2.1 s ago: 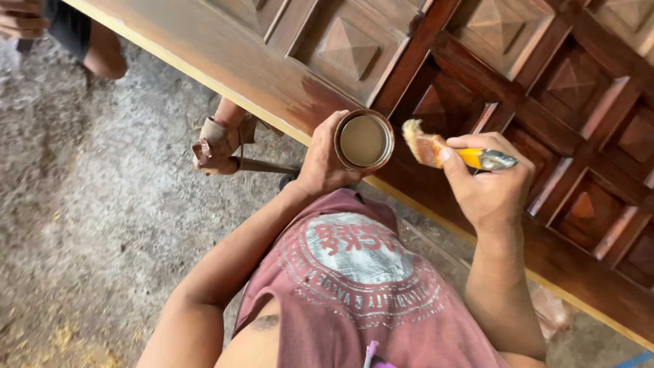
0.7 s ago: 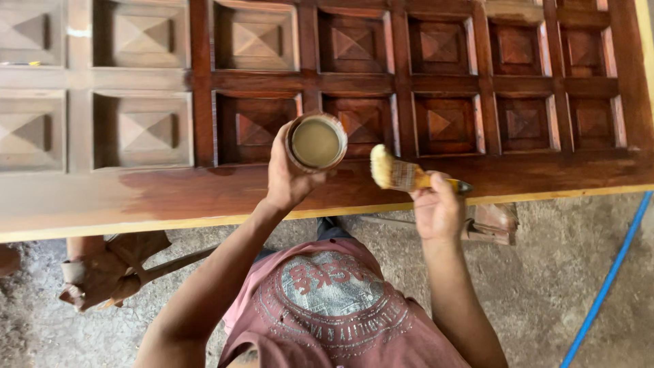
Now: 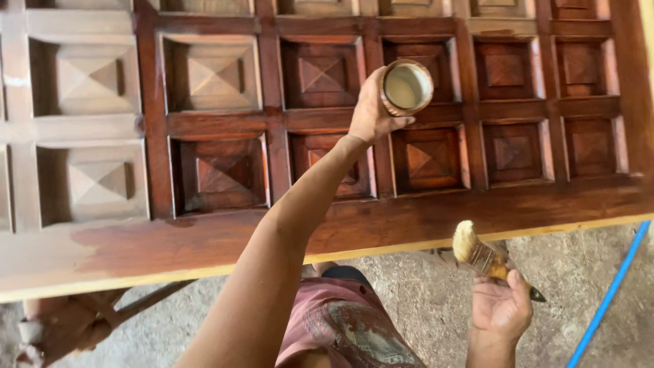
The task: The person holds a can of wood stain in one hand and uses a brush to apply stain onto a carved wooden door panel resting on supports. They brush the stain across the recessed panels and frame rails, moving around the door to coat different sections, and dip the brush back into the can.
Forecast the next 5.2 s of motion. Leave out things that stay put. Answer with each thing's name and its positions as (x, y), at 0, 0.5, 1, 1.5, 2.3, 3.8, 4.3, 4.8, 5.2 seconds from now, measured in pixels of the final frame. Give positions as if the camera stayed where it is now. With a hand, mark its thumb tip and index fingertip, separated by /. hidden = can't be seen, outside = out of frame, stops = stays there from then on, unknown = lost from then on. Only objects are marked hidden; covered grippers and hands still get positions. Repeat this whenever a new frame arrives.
orange can of wood stain: (405, 89) (389, 87) stops
yellow-handled paintbrush: (495, 267) (390, 159) (188, 37) (195, 48) (194, 58) hidden (143, 37) (178, 16) (180, 24)
left hand: (411, 120)/(386, 65) (185, 157)/(155, 149) (145, 171)/(90, 169) (151, 169)/(101, 167) (147, 170)/(97, 167) stops
right hand: (517, 273)/(509, 264) (416, 147)/(401, 151) (176, 36)/(182, 27) (186, 48)/(193, 43) (197, 68)/(197, 64) unknown

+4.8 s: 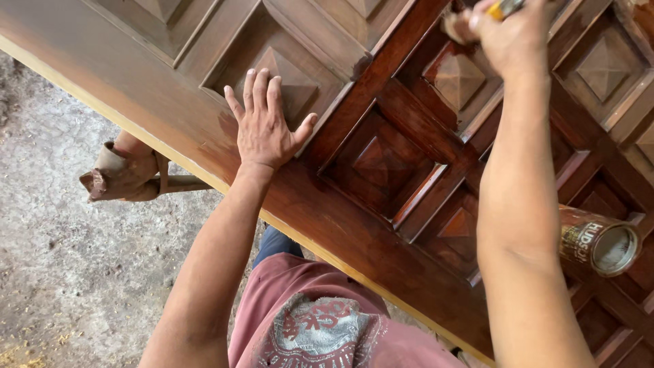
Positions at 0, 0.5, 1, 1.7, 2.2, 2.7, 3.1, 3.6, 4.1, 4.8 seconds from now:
yellow-handled paintbrush: (482, 16) (479, 27) (416, 52) outside (650, 310) (648, 302) (483, 96) (464, 67) (482, 105) (489, 100)
left hand: (313, 116)/(275, 77) (310, 115)/(273, 76) (307, 115)/(271, 77) (289, 115)/(256, 80) (287, 116)/(255, 81) (295, 111)/(262, 75) (306, 114)/(271, 77) stops
right hand: (485, 20)/(499, 9) (477, 12)/(494, 3) (414, 54)/(422, 61) outside outside outside (479, 96)/(485, 93) (467, 61)/(470, 58) (464, 95)/(465, 92) (483, 92)/(484, 94)

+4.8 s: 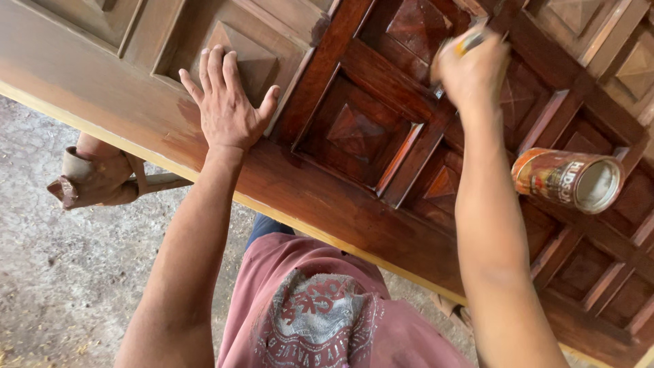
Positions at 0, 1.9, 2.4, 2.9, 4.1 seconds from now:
yellow-handled paintbrush: (460, 49) outside outside outside outside
right hand: (453, 41)/(454, 43) outside outside (391, 1)/(392, 0) (450, 8)/(450, 6)

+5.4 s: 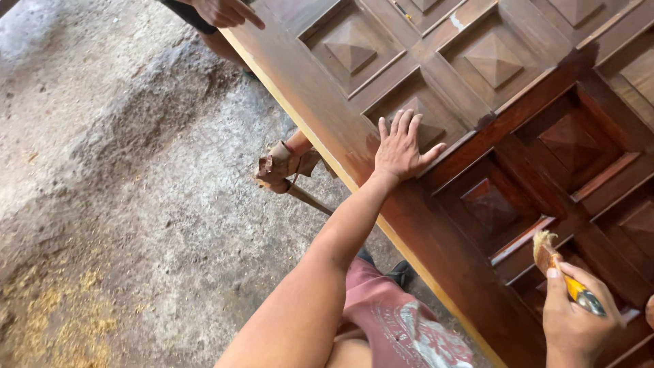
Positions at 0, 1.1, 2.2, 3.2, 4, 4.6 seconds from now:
yellow-handled paintbrush: (565, 276) (480, 338) (487, 296) (333, 133) (417, 202) (356, 195)
left hand: (443, 147)/(417, 113) (355, 243)/(368, 208) (373, 249)/(387, 215) (252, 184)/(249, 183) (237, 165)/(241, 160) (245, 174)/(241, 175)
right hand: (557, 273)/(563, 274) (474, 338)/(480, 336) (475, 287)/(484, 282) (332, 140)/(335, 135) (423, 190)/(421, 194) (361, 187)/(360, 192)

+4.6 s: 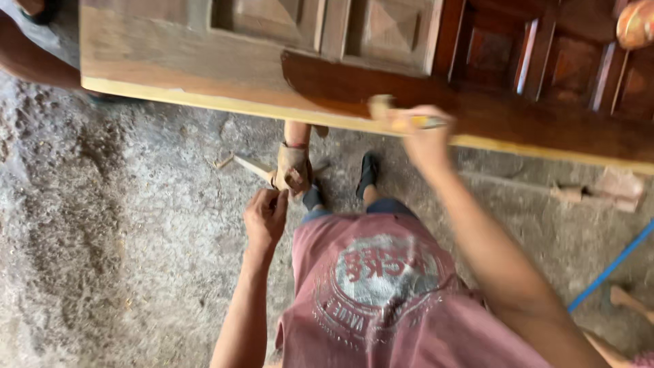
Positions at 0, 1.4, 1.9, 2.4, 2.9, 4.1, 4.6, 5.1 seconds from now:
yellow-handled paintbrush: (405, 119) (419, 65) (345, 93) (348, 109) (493, 146) (429, 129) (403, 127) (407, 125)
left hand: (285, 192)/(280, 197) (287, 171)/(264, 153) (279, 197)/(262, 184) (302, 184)/(287, 167) (313, 180)/(294, 153) (327, 182)/(297, 153) stops
right hand: (404, 109)/(405, 113) (402, 58)/(415, 71) (343, 87)/(342, 88) (347, 108)/(344, 104) (492, 150)/(491, 142) (424, 137)/(427, 130) (396, 136)/(397, 126) (402, 136)/(404, 128)

